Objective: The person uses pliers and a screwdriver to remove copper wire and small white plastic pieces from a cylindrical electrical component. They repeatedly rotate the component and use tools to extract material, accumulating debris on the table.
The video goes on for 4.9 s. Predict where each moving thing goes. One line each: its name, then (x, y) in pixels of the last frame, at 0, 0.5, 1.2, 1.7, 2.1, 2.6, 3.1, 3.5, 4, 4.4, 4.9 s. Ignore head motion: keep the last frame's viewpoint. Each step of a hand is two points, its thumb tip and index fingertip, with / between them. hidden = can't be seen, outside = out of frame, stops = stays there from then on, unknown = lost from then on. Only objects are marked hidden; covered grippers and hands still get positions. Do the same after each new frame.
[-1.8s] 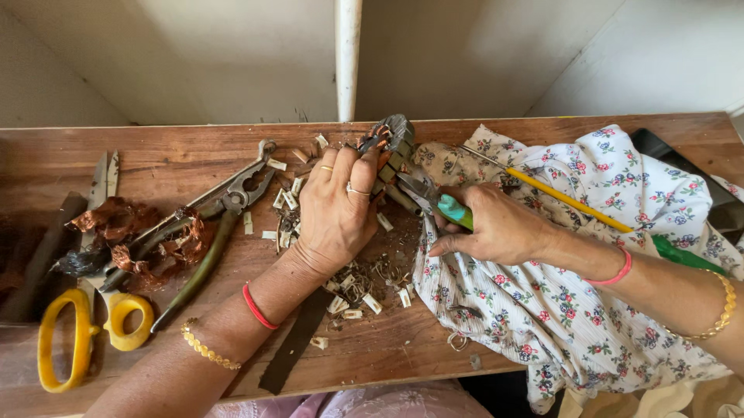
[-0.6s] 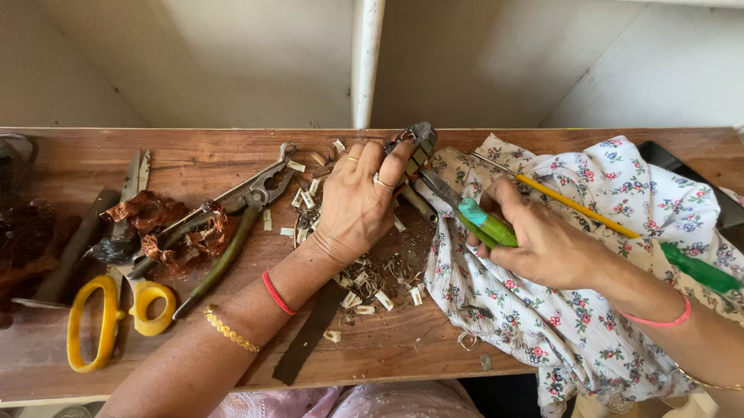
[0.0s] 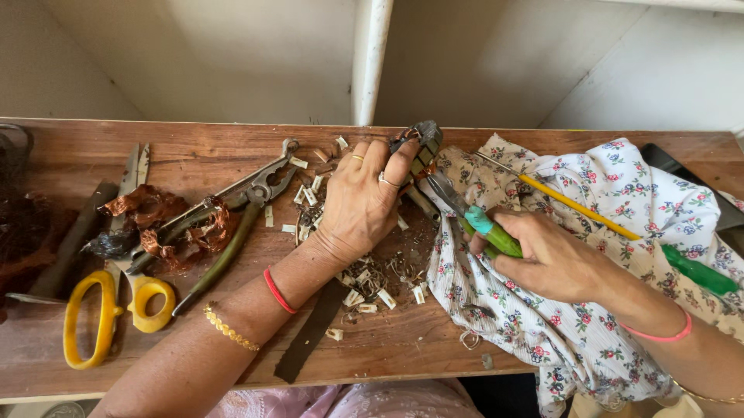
right hand: (492, 262)/(479, 249) (492, 256)/(478, 240) (477, 252)/(485, 239) (466, 242)/(485, 225) (459, 259)/(472, 245) (460, 252)/(475, 238) (498, 266)/(490, 257) (501, 268)/(481, 256) (493, 263)/(468, 248) (490, 260)/(489, 254) (464, 231)/(491, 221)

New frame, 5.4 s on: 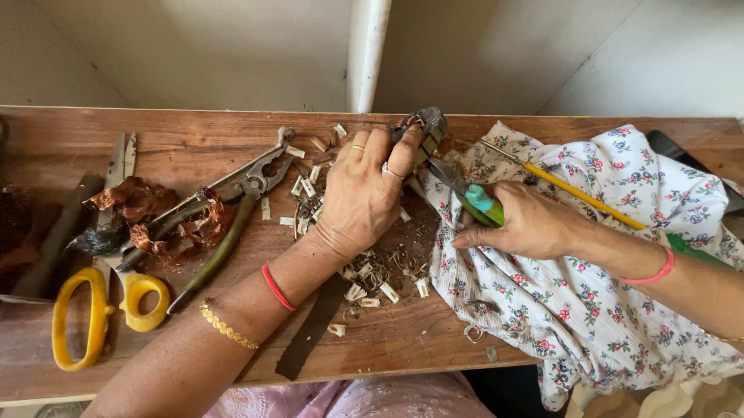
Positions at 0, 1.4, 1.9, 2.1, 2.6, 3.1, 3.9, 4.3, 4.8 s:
green-handled cutting pliers: (468, 195) (473, 203) (480, 205) (482, 212) (472, 204) (473, 207) (472, 197) stops
right hand: (454, 247)/(475, 224) (489, 241)/(490, 210) (495, 248)/(487, 235) (497, 249)/(486, 237) (486, 241)/(481, 230) (485, 244)/(482, 232) (457, 226)/(492, 218) (453, 251)/(479, 222) (453, 254)/(478, 229)

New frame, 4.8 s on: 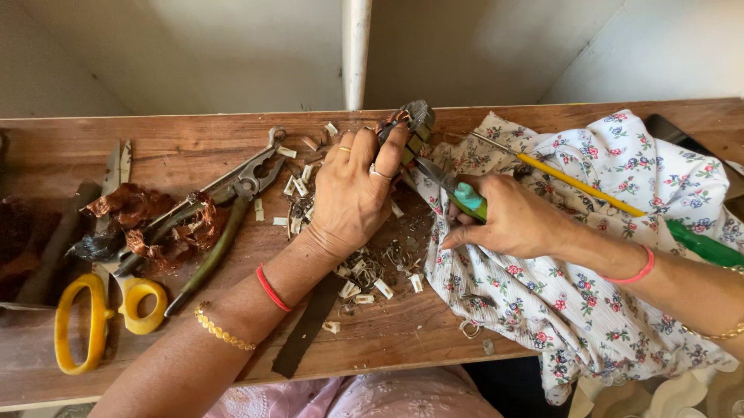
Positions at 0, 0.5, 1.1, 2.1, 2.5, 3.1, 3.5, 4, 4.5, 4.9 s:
green-handled cutting pliers: (458, 193) (455, 191) (469, 167) (467, 179) (462, 181) (476, 179) (474, 187) (487, 199) (479, 193) (478, 193)
cylindrical motor stator with copper windings: (412, 129) (411, 129) (421, 120) (415, 114) (413, 113) (417, 118) (421, 120) stops
left hand: (383, 172)/(400, 119) (381, 173)/(399, 121) (386, 167)/(411, 105) (391, 160)/(406, 105) (392, 162)/(405, 106) (389, 174)/(409, 107) (389, 170)/(417, 104) (389, 171)/(413, 109) stops
right hand: (444, 248)/(468, 222) (441, 245)/(472, 219) (462, 213)/(479, 199) (449, 233)/(473, 201) (444, 226)/(462, 198) (476, 212)/(489, 202) (486, 222)/(492, 196) (509, 242)/(493, 223) (500, 234)/(490, 221) (494, 232)/(491, 222)

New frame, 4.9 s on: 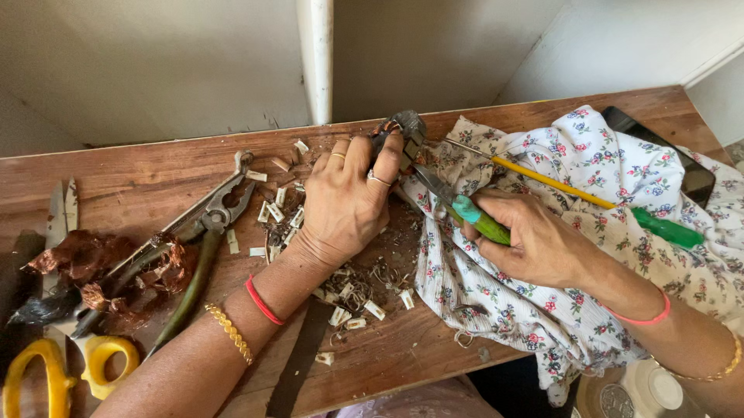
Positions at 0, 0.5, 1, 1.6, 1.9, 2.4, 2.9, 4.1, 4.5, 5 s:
right hand: (481, 243)/(477, 233) (468, 227)/(483, 204) (439, 257)/(463, 220) (433, 252)/(461, 217) (432, 247)/(458, 213) (448, 228)/(460, 197) (496, 256)/(480, 248) (482, 244)/(466, 235) (487, 248)/(485, 240) (440, 246)/(469, 209)

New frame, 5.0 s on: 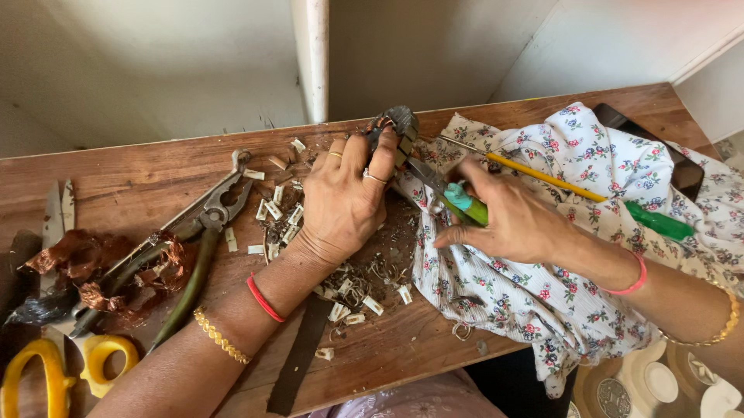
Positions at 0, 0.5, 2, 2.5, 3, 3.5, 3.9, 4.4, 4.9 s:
green-handled cutting pliers: (452, 195) (446, 194) (444, 194) (460, 202) (470, 200) (483, 174) (481, 187) (458, 210) (450, 206)
right hand: (435, 242)/(463, 204) (430, 250)/(438, 209) (434, 253)/(444, 228) (475, 235)/(469, 199) (478, 218)/(494, 195) (475, 212)/(471, 190) (498, 237)/(473, 222) (484, 261)/(457, 239) (470, 252)/(454, 233)

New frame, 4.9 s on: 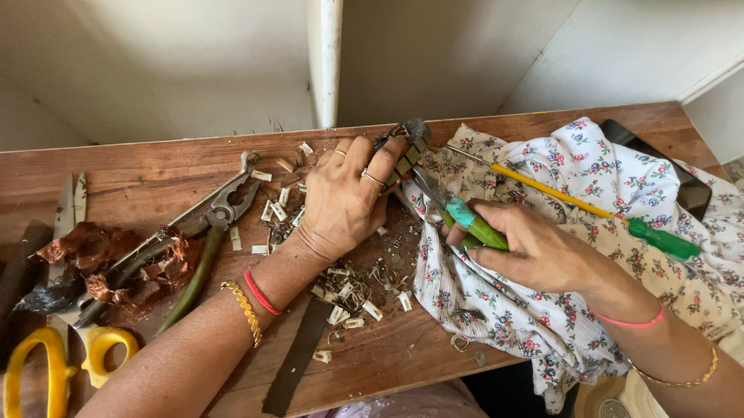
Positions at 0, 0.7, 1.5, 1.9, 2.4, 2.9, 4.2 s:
green-handled cutting pliers: (456, 211) (453, 209) (480, 200) (470, 195) (481, 185) (479, 183) (462, 163)
right hand: (474, 258)/(458, 239) (470, 259)/(469, 250) (503, 237)/(489, 213) (494, 237)/(500, 218) (519, 232)/(543, 222) (526, 227)/(550, 211) (547, 157)/(553, 144)

